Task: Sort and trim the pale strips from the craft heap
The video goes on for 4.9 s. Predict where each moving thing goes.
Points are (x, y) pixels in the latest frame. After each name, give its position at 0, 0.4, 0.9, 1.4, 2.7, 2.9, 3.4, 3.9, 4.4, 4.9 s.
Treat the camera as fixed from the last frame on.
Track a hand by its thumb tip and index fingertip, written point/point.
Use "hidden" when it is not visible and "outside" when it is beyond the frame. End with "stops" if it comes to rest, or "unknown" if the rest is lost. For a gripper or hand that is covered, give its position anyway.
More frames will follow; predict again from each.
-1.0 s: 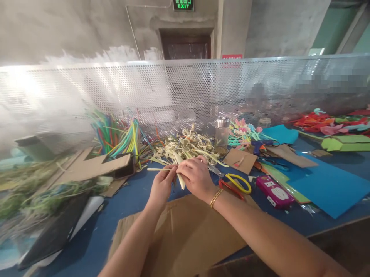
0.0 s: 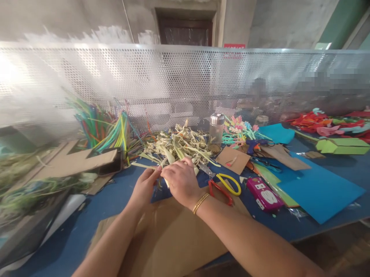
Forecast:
pale woven strip bundle: (162, 171) (162, 168) (159, 163) (163, 165) (161, 168) (162, 170) (165, 169) stops
left hand: (162, 168)/(161, 172) (161, 168)/(159, 167) (158, 168)/(152, 165) (164, 170)/(157, 168) (162, 168)/(158, 168) (164, 171)/(162, 170) stops
right hand: (164, 175)/(162, 177) (165, 175)/(163, 176) (170, 169)/(166, 169) (169, 171)/(173, 176) (168, 171)/(166, 175) (167, 172)/(165, 177) (169, 171)/(170, 173) stops

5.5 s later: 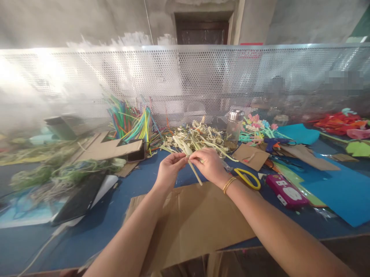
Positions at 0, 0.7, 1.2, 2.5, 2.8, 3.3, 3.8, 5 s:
left hand: (189, 159)/(185, 157) (191, 160)/(186, 155) (190, 163)/(184, 153) (183, 156)/(178, 156) (187, 158)/(183, 158) (191, 162)/(189, 158) (189, 167)/(186, 158) (180, 153)/(178, 152)
right hand: (190, 160)/(190, 162) (190, 159)/(191, 162) (189, 162)/(193, 161) (194, 155)/(187, 153) (188, 161)/(186, 165) (192, 160)/(195, 164) (188, 165)/(190, 163) (206, 144)/(202, 140)

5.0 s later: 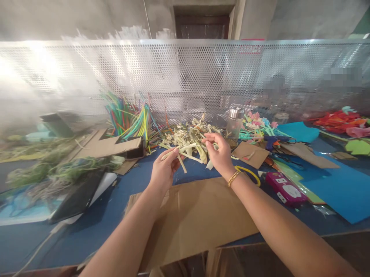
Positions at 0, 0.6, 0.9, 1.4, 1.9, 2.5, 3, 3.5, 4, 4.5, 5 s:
pale woven strip bundle: (182, 152) (182, 159) (186, 156) (188, 157) stops
left hand: (179, 150)/(177, 150) (185, 156)/(180, 156) (187, 156)/(184, 159) (188, 157)/(185, 159) (188, 156)/(187, 158) (186, 158)/(187, 157) (187, 159)/(189, 158) (186, 158)/(187, 157) stops
right hand: (206, 142)/(202, 137) (185, 164)/(183, 166) (187, 157)/(187, 161) (189, 155)/(188, 157) (189, 158)/(190, 164) (190, 156)/(191, 160) (191, 157)/(192, 161) (191, 158)/(192, 157) (192, 157)/(191, 158) (190, 157)/(192, 154) (191, 157)/(192, 154)

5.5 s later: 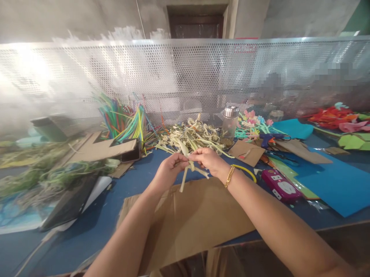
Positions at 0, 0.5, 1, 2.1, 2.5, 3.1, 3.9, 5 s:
pale woven strip bundle: (188, 159) (190, 164) (183, 158) (182, 153) (176, 155) (181, 152) stops
left hand: (190, 164)/(188, 163) (192, 162)/(196, 166) (188, 161)/(183, 161) (183, 156)/(179, 154) (177, 152)/(172, 156) (179, 154)/(181, 148) (184, 155)/(183, 150) (181, 156)/(178, 154)
right hand: (187, 156)/(192, 158) (188, 150)/(190, 155) (189, 157)/(190, 161) (181, 162)/(186, 164) (184, 158)/(188, 160) (181, 156)/(179, 167) (181, 158)/(182, 164) (187, 153)/(189, 153)

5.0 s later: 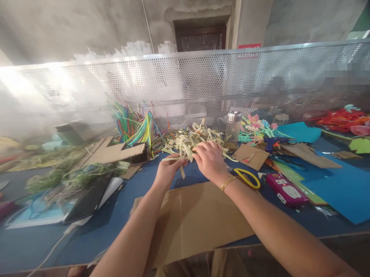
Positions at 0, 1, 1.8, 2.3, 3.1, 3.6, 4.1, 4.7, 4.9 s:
pale woven strip bundle: (186, 156) (188, 158) (190, 159) (190, 161) (193, 161) (183, 160) (175, 157) (177, 159) (179, 159)
left hand: (186, 159)/(183, 157) (188, 165)/(184, 160) (187, 162)/(189, 159) (193, 164)/(195, 160) (194, 163)/(192, 172) (188, 167)/(191, 175) (180, 155)/(180, 153) stops
right hand: (192, 157)/(193, 157) (192, 159)/(190, 155) (193, 162)/(196, 169) (193, 163)/(197, 171) (196, 151)/(199, 159) (183, 165)/(183, 171) (182, 165)/(184, 159) (180, 173)/(182, 183) (181, 170)/(186, 181)

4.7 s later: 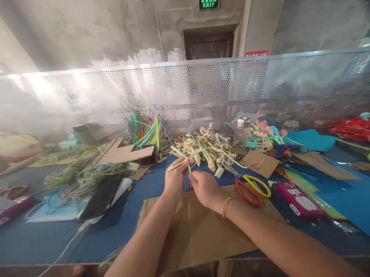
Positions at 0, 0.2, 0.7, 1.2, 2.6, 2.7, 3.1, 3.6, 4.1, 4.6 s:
pale woven strip bundle: (187, 162) (189, 163) (194, 161) (190, 163) (192, 163) (192, 163) (195, 159) (196, 160) (194, 165) (194, 167)
left hand: (190, 159)/(188, 156) (192, 160)/(190, 157) (198, 163)/(195, 165) (194, 163)/(193, 164) (197, 162)/(193, 165) (196, 162)/(192, 166) (186, 157)/(192, 159) (197, 162)/(195, 156) (196, 163)/(193, 164) (199, 166)/(193, 170)
right hand: (189, 176)/(191, 187) (191, 174)/(195, 185) (197, 168)/(198, 175) (194, 176)/(194, 184) (199, 167)/(200, 173) (200, 167)/(201, 173) (201, 163)/(200, 171) (200, 163)/(200, 170) (198, 166)/(199, 171) (202, 166)/(201, 171)

